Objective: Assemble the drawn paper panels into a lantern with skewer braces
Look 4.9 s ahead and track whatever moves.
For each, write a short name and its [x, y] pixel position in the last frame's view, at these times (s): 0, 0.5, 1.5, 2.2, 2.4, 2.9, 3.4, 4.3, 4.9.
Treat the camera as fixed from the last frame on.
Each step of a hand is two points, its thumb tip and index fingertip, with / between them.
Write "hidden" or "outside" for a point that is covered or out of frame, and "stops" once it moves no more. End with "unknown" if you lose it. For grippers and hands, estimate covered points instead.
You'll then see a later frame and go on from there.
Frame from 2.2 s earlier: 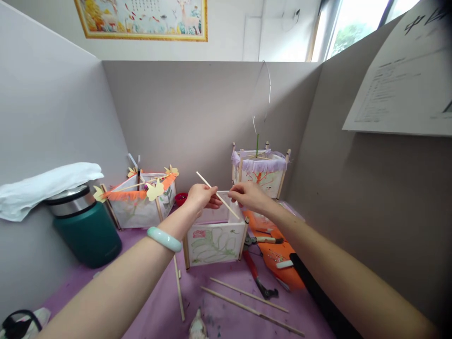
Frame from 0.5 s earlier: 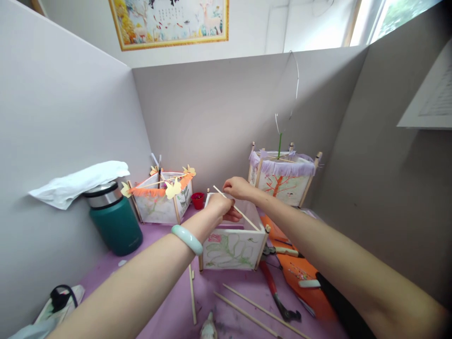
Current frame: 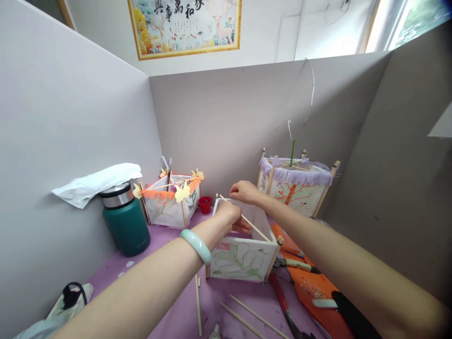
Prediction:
wooden skewer brace: [245, 218] [248, 221] [244, 221] [244, 221] [244, 222] [242, 220] [241, 218] [226, 205] [225, 206]
left hand: [241, 212]/[245, 214] [240, 211]/[243, 215] [221, 208]/[223, 205] [220, 209]/[224, 205] [220, 209]/[224, 205] [222, 208]/[225, 204] [221, 205]/[221, 199] [263, 235]/[261, 241] [262, 234]/[261, 238]
right hand: [232, 197]/[229, 199] [231, 205]/[233, 211] [228, 211]/[231, 216] [229, 211]/[232, 216] [229, 211]/[231, 215] [238, 198]/[240, 205] [277, 254]/[280, 254] [272, 251]/[270, 252] [271, 250]/[271, 253]

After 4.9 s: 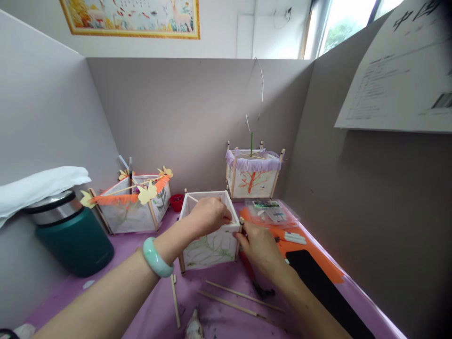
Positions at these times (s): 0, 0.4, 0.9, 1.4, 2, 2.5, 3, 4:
paper lantern frame with green leaf drawing: [210, 239] [207, 236] [208, 233] [211, 234] [205, 239] [201, 239] stops
wooden skewer brace: [194, 200] [211, 210] [212, 209] [212, 209] [206, 214] stops
left hand: [229, 220]/[229, 223] [212, 199]/[216, 197] [195, 190]/[192, 195] [188, 192]/[186, 194] [171, 206]/[173, 207] [170, 209]/[169, 203] stops
right hand: [238, 232]/[238, 234] [237, 232]/[238, 234] [237, 231]/[238, 234] [241, 227]/[241, 231] [240, 226]/[239, 224] [242, 219]/[238, 217] [239, 221]/[238, 223] [240, 221]/[241, 229]

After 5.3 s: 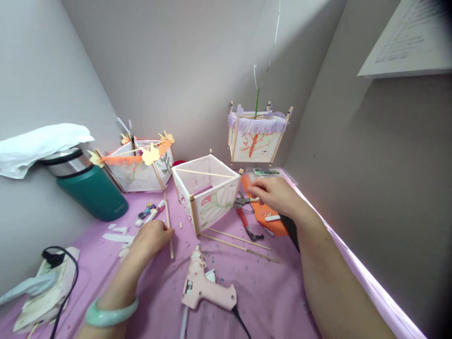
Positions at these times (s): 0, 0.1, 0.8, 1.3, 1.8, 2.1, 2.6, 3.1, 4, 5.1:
wooden skewer brace: [169, 224] [164, 225] [183, 198] [203, 145] [198, 166] [198, 170] [200, 174] [200, 177] [199, 176] [194, 179]
left hand: [170, 230]/[167, 241] [165, 229]/[162, 242] [184, 208]/[178, 221] [183, 166]/[184, 175] [185, 179]/[187, 185] [187, 167]/[189, 172] [205, 153]/[203, 158] [210, 159]/[207, 163] [215, 154]/[212, 161] [212, 156]/[210, 162]
right hand: [252, 189]/[254, 198] [244, 209]/[246, 217] [195, 193]/[199, 206] [201, 139]/[202, 152] [194, 159]/[197, 170] [193, 165]/[198, 173] [198, 168]/[201, 175] [223, 150]/[224, 164] [237, 165]/[233, 171] [237, 166]/[233, 172]

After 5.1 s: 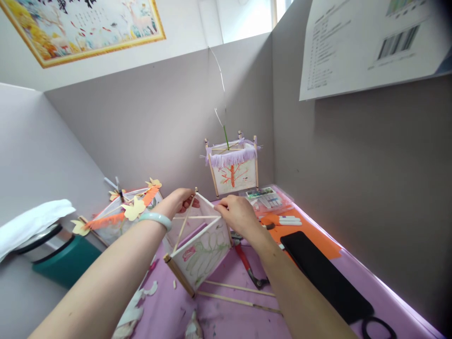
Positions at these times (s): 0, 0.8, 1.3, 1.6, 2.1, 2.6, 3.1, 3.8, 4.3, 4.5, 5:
paper lantern frame with green leaf drawing: [197, 242] [195, 242] [186, 252] stops
wooden skewer brace: [184, 223] [172, 210] [138, 254] [135, 249] [145, 195] [159, 221] [180, 205] [179, 217] [184, 220] stops
left hand: [198, 194]/[198, 200] [160, 166]/[166, 176] [136, 180]/[147, 196] [131, 185]/[144, 192] [90, 208]/[107, 196] [146, 251]/[159, 242] [155, 245]/[166, 239] [166, 220]/[173, 213] [187, 193]/[189, 197] [190, 190]/[191, 193] [191, 193]/[191, 197]
right hand: [217, 205]/[217, 210] [221, 201]/[220, 204] [138, 296]/[143, 308] [142, 293]/[146, 305] [185, 196]/[187, 198] [156, 206]/[163, 220] [175, 204]/[178, 210] [172, 217]/[178, 223] [178, 219]/[181, 223] [178, 217]/[182, 223] [186, 234]/[184, 241]

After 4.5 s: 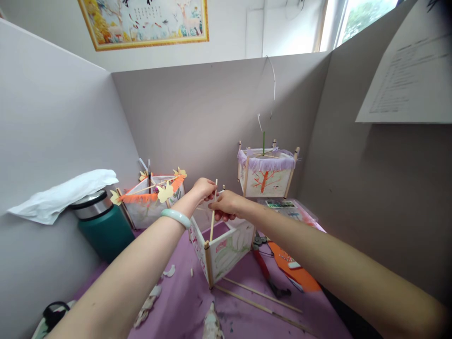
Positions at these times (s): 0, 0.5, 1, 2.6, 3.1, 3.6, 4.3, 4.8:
paper lantern frame with green leaf drawing: [222, 241] [222, 241] [220, 243] [220, 240] [222, 233] [222, 233] [207, 219] [200, 222]
wooden skewer brace: [219, 212] [219, 212] [219, 212] [219, 212] [219, 212] [219, 212] [206, 199] [202, 201]
wooden skewer brace: [214, 210] [210, 213] [212, 216] [208, 202] [167, 239] [163, 315] [161, 292] [174, 313]
red-handled shears: [258, 255] [258, 255] [258, 255] [258, 255] [258, 255] [258, 255] [258, 255] [260, 269]
left hand: [221, 186]/[219, 189] [222, 189]/[220, 193] [225, 192]/[223, 196] [229, 186]/[227, 190] [191, 184]/[190, 190] [189, 247]/[189, 255] [182, 230]/[178, 241] [199, 263]/[198, 276]
right hand: [211, 209]/[215, 215] [226, 226]/[222, 232] [227, 231]/[222, 234] [225, 232]/[226, 239] unknown

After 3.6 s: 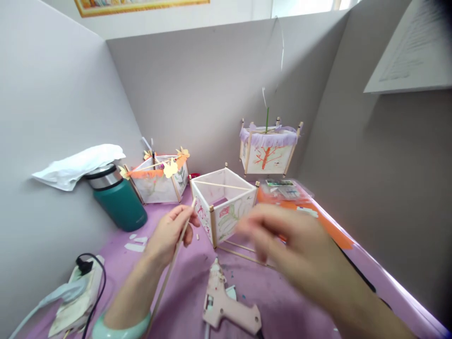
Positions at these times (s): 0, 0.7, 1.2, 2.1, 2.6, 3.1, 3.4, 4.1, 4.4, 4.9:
paper lantern frame with green leaf drawing: [222, 202] [209, 191] [203, 194] stops
wooden skewer brace: [222, 185] [208, 174] [204, 176] stops
wooden skewer brace: [175, 256] [171, 244] [184, 257] [178, 253] [196, 223] [201, 233] [202, 234] [205, 231] stops
red-handled shears: [260, 206] [260, 206] [253, 229] [235, 241] [197, 248] [200, 251] [201, 254] [202, 250] [203, 246] [198, 250]
left hand: [194, 208]/[195, 216] [187, 198]/[184, 207] [203, 222]/[203, 233] [194, 225]/[195, 234] [194, 226]/[195, 237] [199, 236]/[202, 245] [200, 238]/[201, 249] [200, 238]/[201, 251] [200, 236]/[202, 247] [201, 233]/[205, 245]
right hand: [254, 210]/[249, 210] [234, 200]/[234, 197] [252, 231]/[248, 209] [258, 243]/[244, 227] [228, 255]/[219, 244] [228, 264]/[217, 255] [231, 267]/[218, 256] [234, 264]/[220, 256] [234, 263]/[221, 255] [233, 262]/[217, 252]

